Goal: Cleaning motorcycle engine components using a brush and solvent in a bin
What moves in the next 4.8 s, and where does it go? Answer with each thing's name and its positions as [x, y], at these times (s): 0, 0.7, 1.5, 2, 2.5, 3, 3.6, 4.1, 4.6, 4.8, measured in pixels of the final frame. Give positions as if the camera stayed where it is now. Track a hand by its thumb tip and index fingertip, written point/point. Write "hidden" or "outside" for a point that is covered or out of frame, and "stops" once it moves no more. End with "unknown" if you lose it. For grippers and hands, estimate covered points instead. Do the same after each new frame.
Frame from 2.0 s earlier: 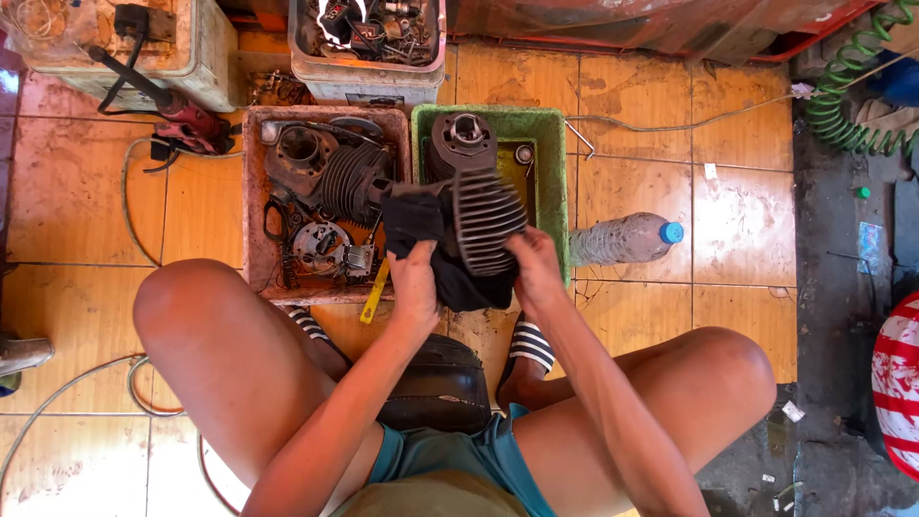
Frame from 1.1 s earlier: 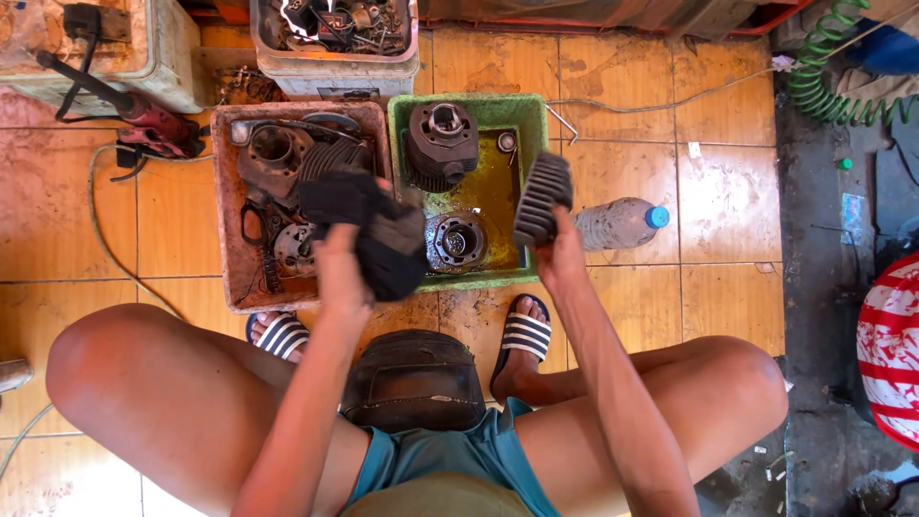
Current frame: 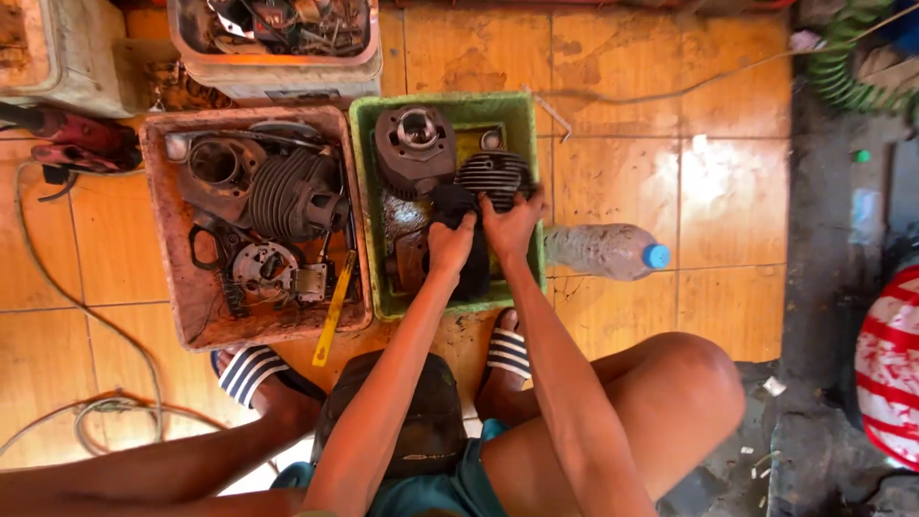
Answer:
black finned cylinder head: [495, 181] [482, 205] [480, 182] [476, 191] stops
black and grey rag: [459, 237] [457, 255] [444, 260] [405, 229] [368, 268] [362, 230] [283, 183] stops
left hand: [481, 211]/[449, 222] [478, 242]/[465, 247] [455, 251]/[443, 244] [389, 237]/[388, 227] [275, 273]/[287, 273] [262, 255]/[275, 252] [231, 232]/[229, 229] [344, 311]/[334, 310] [359, 315]/[349, 311] [360, 319]/[349, 308]
right hand: [480, 194]/[536, 179] [469, 214]/[498, 210] [483, 196]/[493, 195] [409, 236]/[396, 214] [337, 314]/[340, 272] [319, 247]/[347, 218] [342, 234]/[349, 218] [361, 316]/[360, 304] [353, 303]/[362, 322] [341, 302]/[343, 312]

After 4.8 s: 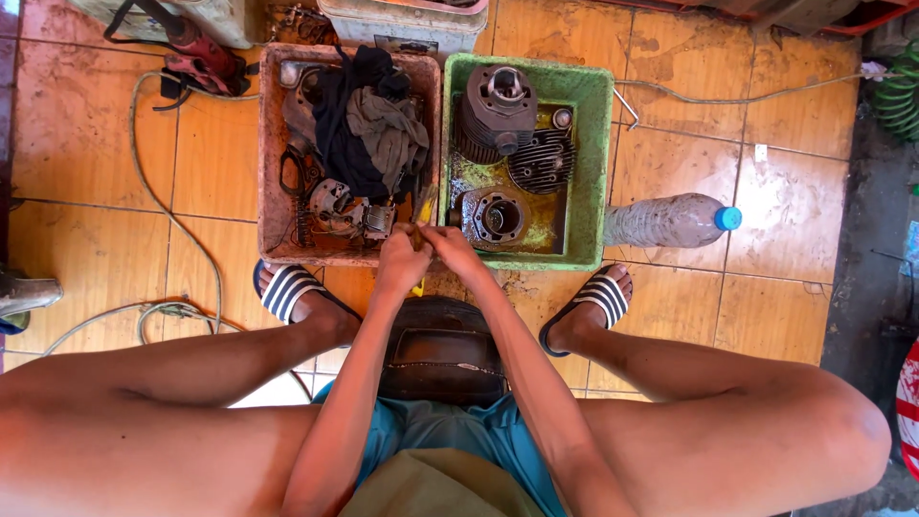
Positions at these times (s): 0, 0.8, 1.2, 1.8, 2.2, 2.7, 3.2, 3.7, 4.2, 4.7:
yellow-handled wire brush: [422, 227] [564, 218] [552, 226] [561, 225] [553, 218] [549, 213] [553, 216] [552, 219] [571, 201] [527, 199]
rusty brown cylinder block: [494, 217] [502, 216] [494, 221] [494, 221] [494, 222] [496, 223] [494, 224] [493, 222] [502, 214] [461, 224]
left hand: [433, 246]/[421, 238] [503, 226]/[487, 210] [509, 251]/[514, 200] [509, 246]/[508, 212] [506, 253]/[506, 222] [497, 256]/[501, 219] [495, 256]/[490, 217] [493, 252]/[495, 214] [509, 247]/[508, 209] [474, 249]/[468, 215]
right hand: [417, 229]/[412, 242] [538, 208]/[544, 225] [528, 227]/[534, 243] [537, 214]/[538, 230] [533, 208]/[536, 227] [528, 203]/[533, 219] [529, 210]/[536, 225] [527, 211]/[540, 225] [533, 198]/[556, 209] [482, 195]/[502, 207]

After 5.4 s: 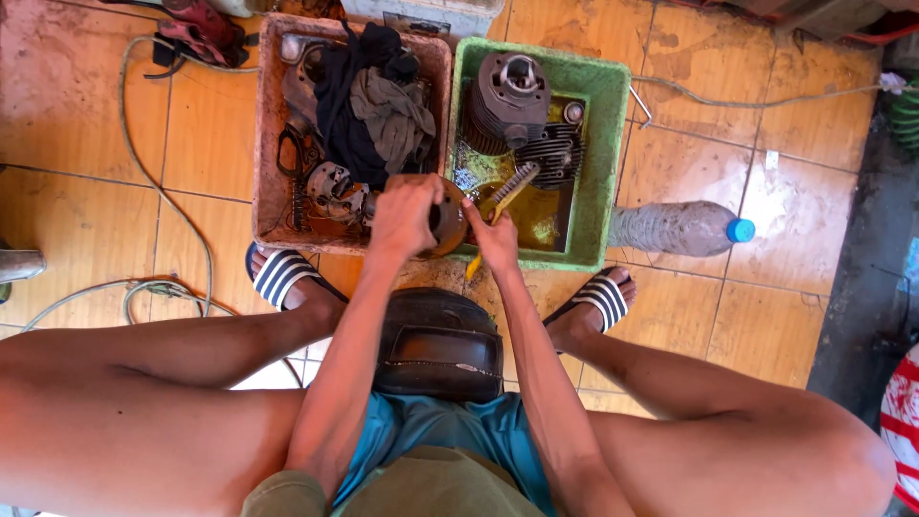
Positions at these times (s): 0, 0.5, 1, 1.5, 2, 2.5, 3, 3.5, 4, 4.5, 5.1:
yellow-handled wire brush: [498, 215] [509, 208] [535, 215] [530, 220] [477, 215] [475, 205] [477, 212] [493, 231] [484, 244] [488, 226] [492, 226]
rusty brown cylinder block: [428, 215] [432, 214] [440, 218] [439, 216] [435, 217] [434, 217] [435, 220] [434, 217] [438, 218] [447, 202] [450, 192]
left hand: [428, 242]/[431, 207] [439, 241]/[439, 204] [454, 245]/[449, 210] [467, 238]/[451, 202] [453, 196]/[442, 202] [455, 198]/[445, 203] [456, 198]/[448, 203] [450, 193]/[443, 201] [458, 204]/[445, 202] [472, 187]/[460, 184] [474, 171]/[461, 171]
right hand: [457, 203]/[478, 222] [483, 183]/[481, 208] [538, 235]/[539, 241] [539, 237]/[540, 242] [484, 255]/[481, 230] [474, 244]/[471, 222] [468, 249]/[468, 233] [478, 239]/[487, 237] [452, 255]/[476, 247] [454, 234]/[479, 228] [464, 226]/[485, 227]

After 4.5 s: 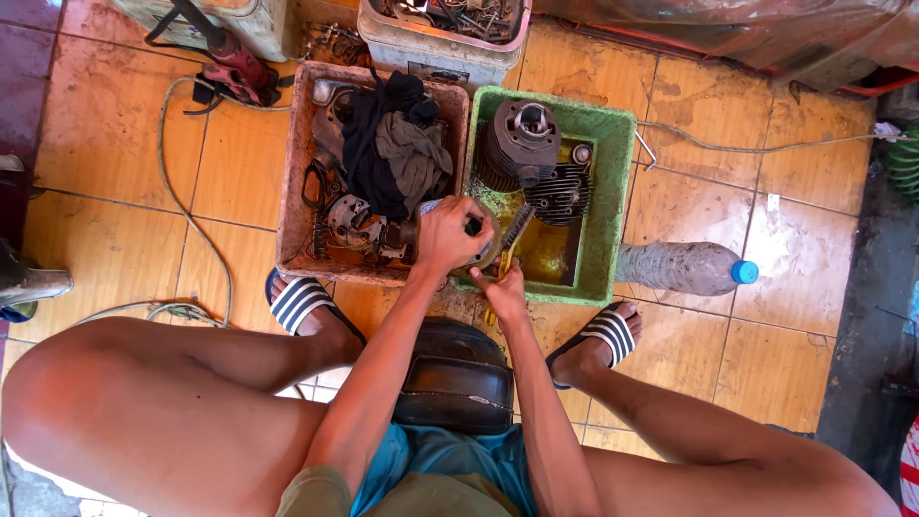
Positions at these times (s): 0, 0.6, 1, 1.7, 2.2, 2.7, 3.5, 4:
yellow-handled wire brush: [504, 260] [508, 259] [507, 262] [506, 263] [507, 263] [509, 268] [538, 264] [530, 281]
left hand: [487, 222]/[475, 218] [490, 207]/[477, 206] [480, 205]/[471, 207] [479, 206]/[470, 205] [478, 205]/[470, 204] [475, 204]/[464, 197] [566, 301]/[542, 300] [674, 305]/[681, 239]
right hand: [468, 265]/[492, 260] [477, 257]/[498, 259] [476, 258]/[496, 262] [474, 256]/[496, 261] [476, 256]/[496, 262] [485, 253]/[499, 262] [536, 282]/[538, 277] [658, 274]/[740, 296]

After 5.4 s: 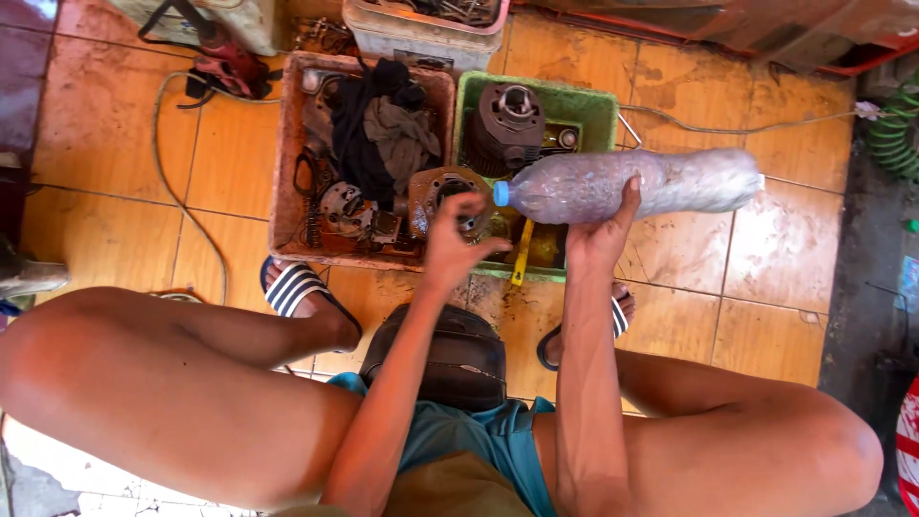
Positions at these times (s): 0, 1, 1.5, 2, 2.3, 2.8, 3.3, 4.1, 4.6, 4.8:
plastic bottle with blue cap: [629, 187] [553, 98] [544, 101] [560, 122] [578, 118] [623, 142] [629, 150] [590, 103] [626, 118] [626, 119]
left hand: [513, 244]/[481, 194] [408, 223]/[392, 208] [394, 219]/[391, 205] [378, 223]/[376, 215] [378, 221]/[377, 213] [381, 215]/[382, 207] [381, 213]/[382, 206] [445, 214]/[435, 197] [438, 210]/[435, 197] [434, 207]/[430, 196]
right hand: [634, 177]/[624, 170] [483, 130]/[548, 110] [472, 139]/[533, 116] [486, 159]/[546, 140] [498, 171]/[557, 147] [536, 191]/[603, 167] [538, 186]/[613, 170] [511, 131]/[577, 117] [546, 143]/[614, 132] [545, 157]/[621, 140]

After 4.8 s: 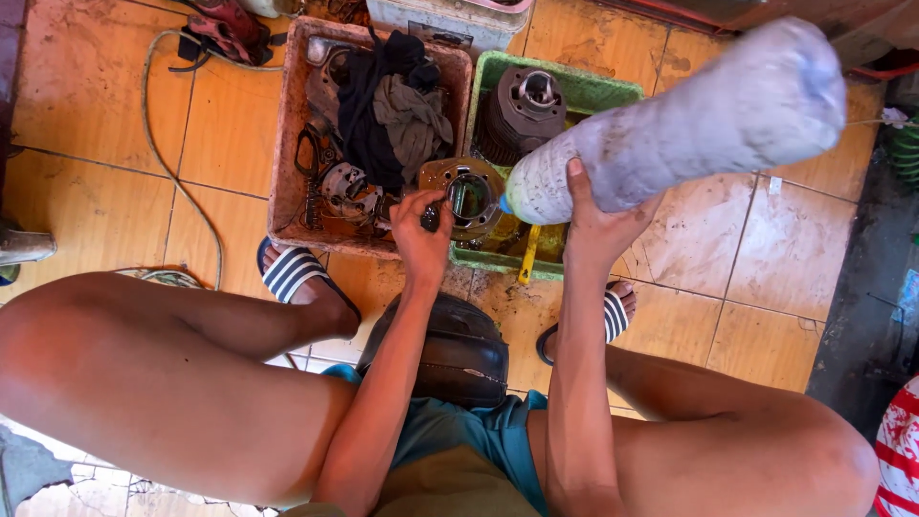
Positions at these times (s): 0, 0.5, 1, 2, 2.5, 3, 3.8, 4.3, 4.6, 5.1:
yellow-handled wire brush: [531, 248] [531, 248] [531, 248] [531, 248] [531, 248] [531, 248] [531, 248] [549, 215] [529, 218] [526, 228]
plastic bottle with blue cap: [669, 132] [660, 161] [673, 197] [682, 182] [589, 211] [660, 211] [698, 240] stops
left hand: [447, 204]/[444, 192] [404, 200]/[408, 195] [395, 203]/[399, 201] [390, 203]/[393, 202] [514, 232]/[491, 202] [683, 252]/[661, 163] [686, 283]/[715, 204] [578, 212]/[566, 219] [574, 216]/[556, 243] [522, 211]/[523, 216]
right hand: [574, 164]/[658, 152] [560, 189]/[641, 173] [567, 190]/[643, 190] [564, 195]/[647, 191] [628, 201]/[601, 189] [674, 220]/[640, 204] [681, 278]/[660, 271] [524, 259]/[524, 250] [523, 245]/[521, 238] [520, 240]/[519, 234]

